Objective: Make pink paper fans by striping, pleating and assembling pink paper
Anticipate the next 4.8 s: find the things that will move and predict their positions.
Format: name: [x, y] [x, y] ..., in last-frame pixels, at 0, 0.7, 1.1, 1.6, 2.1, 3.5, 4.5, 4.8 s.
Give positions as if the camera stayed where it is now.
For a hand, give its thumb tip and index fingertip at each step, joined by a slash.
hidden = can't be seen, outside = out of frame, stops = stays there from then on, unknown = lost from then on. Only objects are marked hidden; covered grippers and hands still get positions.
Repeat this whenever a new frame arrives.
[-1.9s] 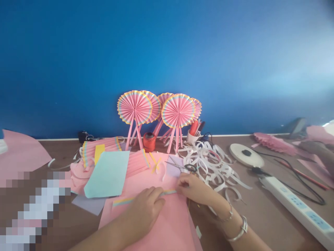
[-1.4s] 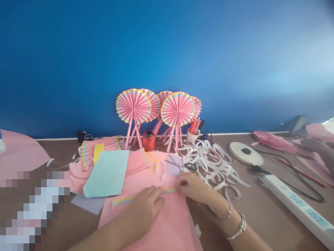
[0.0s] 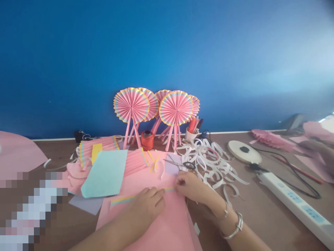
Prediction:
pink paper sheet with striped edge: [158, 225] [157, 225] [157, 225] [153, 221] [152, 219] [142, 207] [152, 221] [154, 215]
left hand: [151, 207]/[162, 205] [152, 208]/[162, 205] [151, 202]/[159, 202] [152, 189]/[154, 193] [153, 187]/[153, 192] [142, 170]/[140, 172] [146, 235]/[155, 225] [153, 241]/[155, 224]
right hand: [180, 187]/[182, 191] [179, 186]/[180, 191] [180, 186]/[182, 192] [180, 182]/[177, 186] [177, 177]/[174, 181] [172, 151]/[168, 150] [166, 173]/[157, 168] [210, 160]/[202, 156]

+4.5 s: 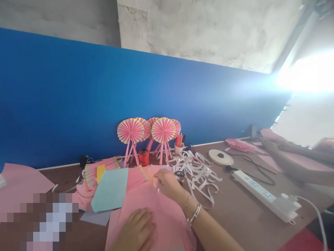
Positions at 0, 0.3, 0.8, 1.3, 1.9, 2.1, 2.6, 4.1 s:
thin white tape roll: [157, 183] [157, 183] [157, 183] [159, 175] [150, 165] [150, 165] [149, 171] [169, 181]
left hand: [150, 237]/[156, 227] [156, 244]/[156, 228] [151, 247]/[159, 224] [153, 250]/[159, 226] [140, 183]/[143, 167] [141, 182]/[146, 167] [133, 174]/[134, 178] [120, 199]/[118, 196]
right hand: [162, 181]/[154, 179] [194, 166]/[189, 165] [194, 163]/[191, 164] [160, 180]/[162, 170] [150, 175]/[148, 181] [148, 176]/[146, 180] [145, 179]/[152, 182] [176, 187]/[171, 193]

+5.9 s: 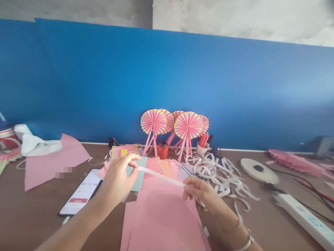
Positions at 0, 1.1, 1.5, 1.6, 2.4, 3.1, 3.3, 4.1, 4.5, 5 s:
pink paper sheet with striped edge: [164, 224] [164, 224] [164, 224] [164, 224] [165, 212] [164, 214] [165, 214] [166, 216] [162, 216] [160, 212]
white double-sided tape strip: [161, 176] [163, 196] [162, 196] [162, 195] [162, 196] [161, 196] [162, 196] [165, 195] [160, 191] [160, 188]
left hand: [135, 167]/[140, 162] [136, 193]/[141, 189] [137, 193]/[140, 189] [137, 193]/[140, 189] [137, 193]/[141, 189] [136, 195]/[140, 191] [136, 195]/[141, 191] [137, 195]/[144, 192] [143, 192]/[146, 186] [142, 189]/[146, 183]
right hand: [184, 189]/[183, 190] [190, 197]/[185, 190] [190, 197]/[186, 191] [190, 197]/[186, 190] [190, 197]/[186, 191] [191, 198]/[186, 191] [191, 199]/[186, 191] [197, 191]/[190, 188] [181, 198]/[173, 189] [180, 195]/[176, 193]

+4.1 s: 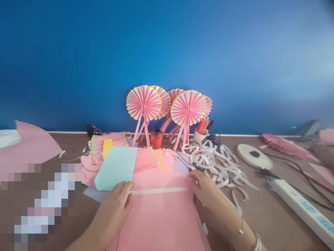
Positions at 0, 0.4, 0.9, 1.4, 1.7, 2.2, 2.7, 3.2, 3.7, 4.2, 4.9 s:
pink paper sheet with striped edge: [161, 222] [157, 223] [155, 218] [155, 213] [154, 219] [158, 219] [161, 208] [164, 215] [159, 223] [158, 224] [158, 225]
white double-sided tape strip: [159, 190] [153, 189] [153, 186] [153, 182] [152, 188] [154, 186] [158, 178] [167, 182] [169, 191] stops
left hand: [126, 194]/[134, 189] [132, 193]/[136, 185] [130, 192]/[135, 183] [132, 189]/[127, 167] [136, 188]/[132, 196] [134, 185]/[130, 201] [130, 182]/[135, 189] [138, 190]/[136, 193] [137, 190]/[137, 194] [136, 191]/[137, 197] [136, 194]/[137, 200]
right hand: [195, 184]/[187, 181] [177, 193]/[169, 184] [176, 190]/[172, 189] [179, 189]/[178, 194] [172, 190]/[167, 184] [153, 185]/[153, 189] unknown

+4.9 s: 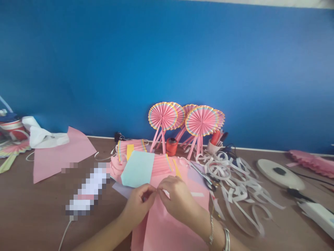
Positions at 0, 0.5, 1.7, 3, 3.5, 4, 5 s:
pink paper sheet with striped edge: [175, 225] [174, 225] [172, 206] [174, 204] [177, 210] stops
white double-sided tape strip: [182, 192] [182, 193] [200, 159] hidden hidden hidden hidden
left hand: [156, 192]/[156, 198] [156, 193]/[157, 198] [146, 178]/[144, 182] [142, 179]/[142, 181] [176, 177]/[179, 169] [183, 174]/[184, 177] [182, 173]/[184, 176]
right hand: [163, 190]/[160, 198] [164, 192]/[160, 198] [212, 161]/[209, 162] [199, 173]/[192, 168] [196, 177]/[184, 171] [196, 175]/[186, 171] [192, 174]/[190, 176]

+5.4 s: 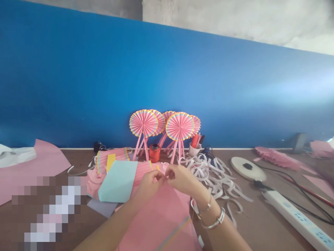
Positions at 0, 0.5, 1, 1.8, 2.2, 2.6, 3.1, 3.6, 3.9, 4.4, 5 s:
pink paper sheet with striped edge: [158, 218] [159, 219] [157, 211] [162, 226] [159, 225] [158, 223] [158, 223] [157, 229] stops
yellow paper strip: [159, 172] [159, 172] [159, 172] [159, 172] [159, 172] [158, 172] [157, 173] [159, 176] [146, 185] [142, 197] [142, 202]
left hand: [164, 178]/[165, 182] [165, 180]/[167, 181] [179, 243]/[180, 229] [160, 234]/[169, 226] [168, 250]/[170, 238] outside/[172, 245] [170, 249]/[173, 245] [147, 193]/[151, 190] [139, 176]/[137, 186] [133, 194]/[133, 198] [129, 199]/[130, 203]
right hand: [171, 181]/[168, 179] [179, 193]/[167, 183] [184, 201]/[174, 188] [169, 178]/[167, 179] [167, 179]/[165, 181] [167, 178]/[165, 180] [167, 178]/[165, 179] [169, 176]/[166, 180] [163, 185]/[161, 190] [157, 194]/[154, 198] [157, 198]/[151, 199]

